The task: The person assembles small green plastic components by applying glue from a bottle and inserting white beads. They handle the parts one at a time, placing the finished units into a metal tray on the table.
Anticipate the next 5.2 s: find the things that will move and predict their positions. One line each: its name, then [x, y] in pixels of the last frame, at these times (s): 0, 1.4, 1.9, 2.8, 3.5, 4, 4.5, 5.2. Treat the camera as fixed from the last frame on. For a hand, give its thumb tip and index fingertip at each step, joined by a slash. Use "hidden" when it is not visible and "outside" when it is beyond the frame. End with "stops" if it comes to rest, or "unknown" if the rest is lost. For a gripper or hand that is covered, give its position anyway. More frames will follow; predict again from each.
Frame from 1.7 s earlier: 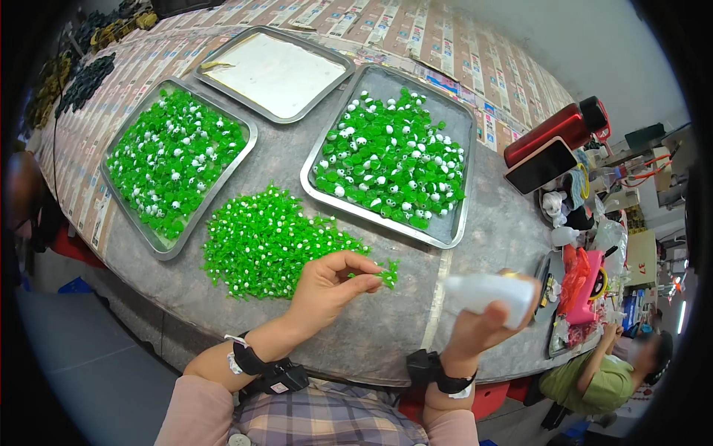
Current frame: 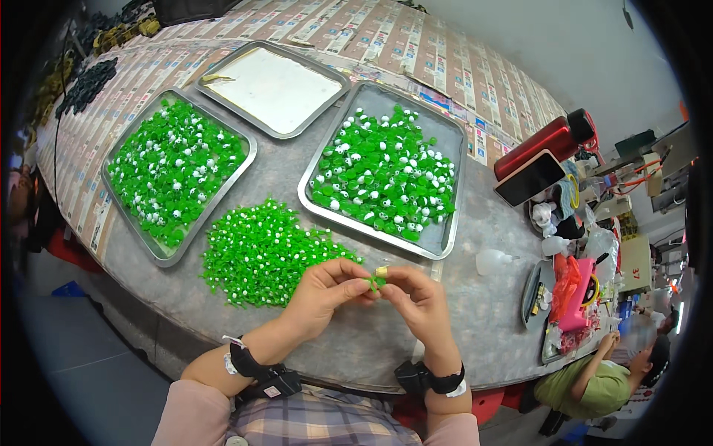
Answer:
white plastic glue bottle: [491, 262] [491, 262] [491, 262] [491, 262] [481, 296] [449, 308] [458, 304] [450, 307]
small green plastic sprig: hidden hidden [388, 289] [380, 288] [372, 285] stops
left hand: [364, 284]/[369, 279] [370, 296]/[367, 289] [185, 189]/[198, 177] [372, 287]/[380, 282] [366, 285]/[368, 280] [367, 285]/[368, 282] unknown
right hand: [385, 290]/[383, 274] [386, 295]/[380, 278] [393, 296]/[398, 286] [521, 259]/[532, 255] [480, 317]/[493, 282] [432, 325]/[465, 295] [447, 318]/[473, 291] [447, 319]/[464, 296]

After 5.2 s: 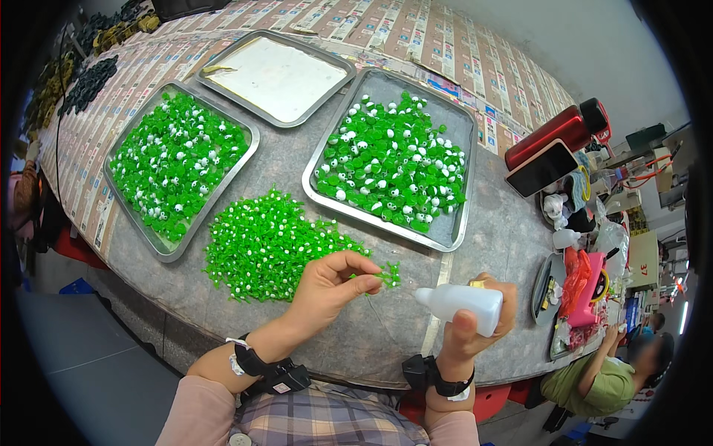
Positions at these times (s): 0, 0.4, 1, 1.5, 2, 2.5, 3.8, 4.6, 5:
white plastic glue bottle: [462, 306] [519, 257] [508, 259] [501, 260] [501, 260] [501, 260] [501, 260] [505, 257] [510, 291]
white bead with green base: hidden hidden hidden [407, 266] [393, 281] [390, 278] hidden hidden hidden
small green plastic sprig: hidden hidden hidden hidden hidden hidden [399, 284] [390, 277] [382, 277]
right hand: [459, 318]/[477, 293] [515, 263]/[526, 251] [452, 223]/[455, 201] [407, 276]/[412, 258] [399, 287]/[399, 269] [395, 285]/[399, 269] [406, 292]/[410, 283] [496, 259]/[512, 246] [505, 315]/[526, 275]

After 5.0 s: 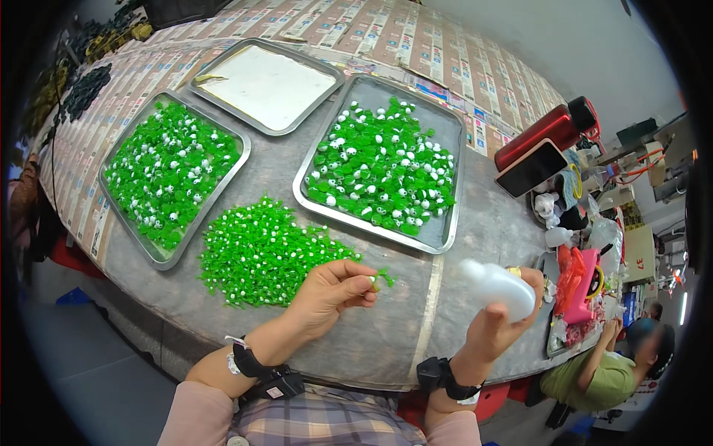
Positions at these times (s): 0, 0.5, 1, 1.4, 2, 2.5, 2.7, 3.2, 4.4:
white plastic glue bottle: [499, 290] [452, 305] [460, 301] [462, 307] [505, 273] [488, 257] stops
white bead with green base: hidden hidden hidden hidden hidden hidden hidden [401, 269] [386, 288]
left hand: [364, 279]/[372, 273] [367, 282]/[368, 276] [367, 281]/[368, 278] [367, 284]/[369, 276] [366, 281]/[368, 271] [362, 281]/[365, 272] [358, 275]/[362, 270] [360, 278]/[365, 270] [373, 294]/[371, 286]
right hand: [493, 314]/[515, 274] [421, 325]/[467, 288] [458, 317]/[474, 288] [463, 322]/[477, 294] [510, 277]/[518, 263] [514, 251]/[535, 239] [432, 227]/[432, 207] [401, 280]/[404, 261] [391, 289]/[387, 274]

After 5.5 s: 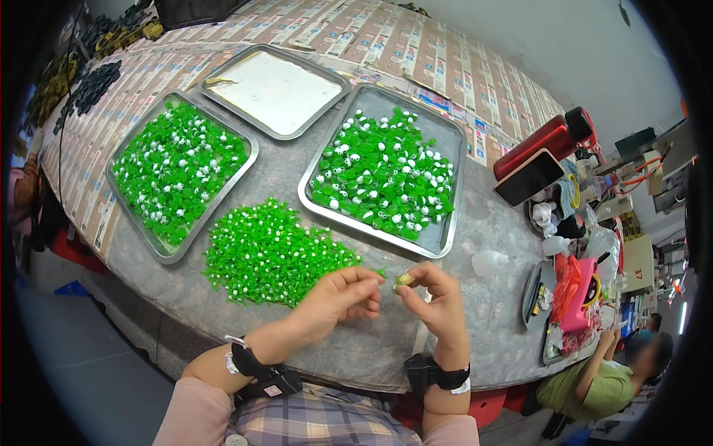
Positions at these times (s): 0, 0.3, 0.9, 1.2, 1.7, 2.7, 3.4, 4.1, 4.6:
white plastic glue bottle: [487, 263] [487, 263] [499, 264] [471, 293] [441, 304] [446, 304] [492, 265] [486, 265] [486, 265]
small green plastic sprig: [397, 287] [379, 288] [372, 280] [371, 281] [372, 283] [370, 280] [370, 277] [364, 275] [371, 282]
white bead with green base: hidden hidden hidden hidden hidden hidden hidden [398, 231] [379, 282]
left hand: [370, 280]/[381, 279] [369, 280]/[379, 277] [361, 279]/[372, 270] [363, 280]/[364, 275] [364, 281]/[366, 277] [364, 283]/[364, 274] [360, 277]/[364, 270] [357, 275]/[359, 269] [363, 281]/[367, 276]
right hand: [399, 289]/[405, 282] [403, 285]/[410, 278] [489, 267]/[495, 255] [461, 314]/[488, 278] [413, 321]/[459, 289] [428, 318]/[460, 287] [491, 269]/[504, 254] [399, 244]/[404, 226] [385, 288]/[385, 271]

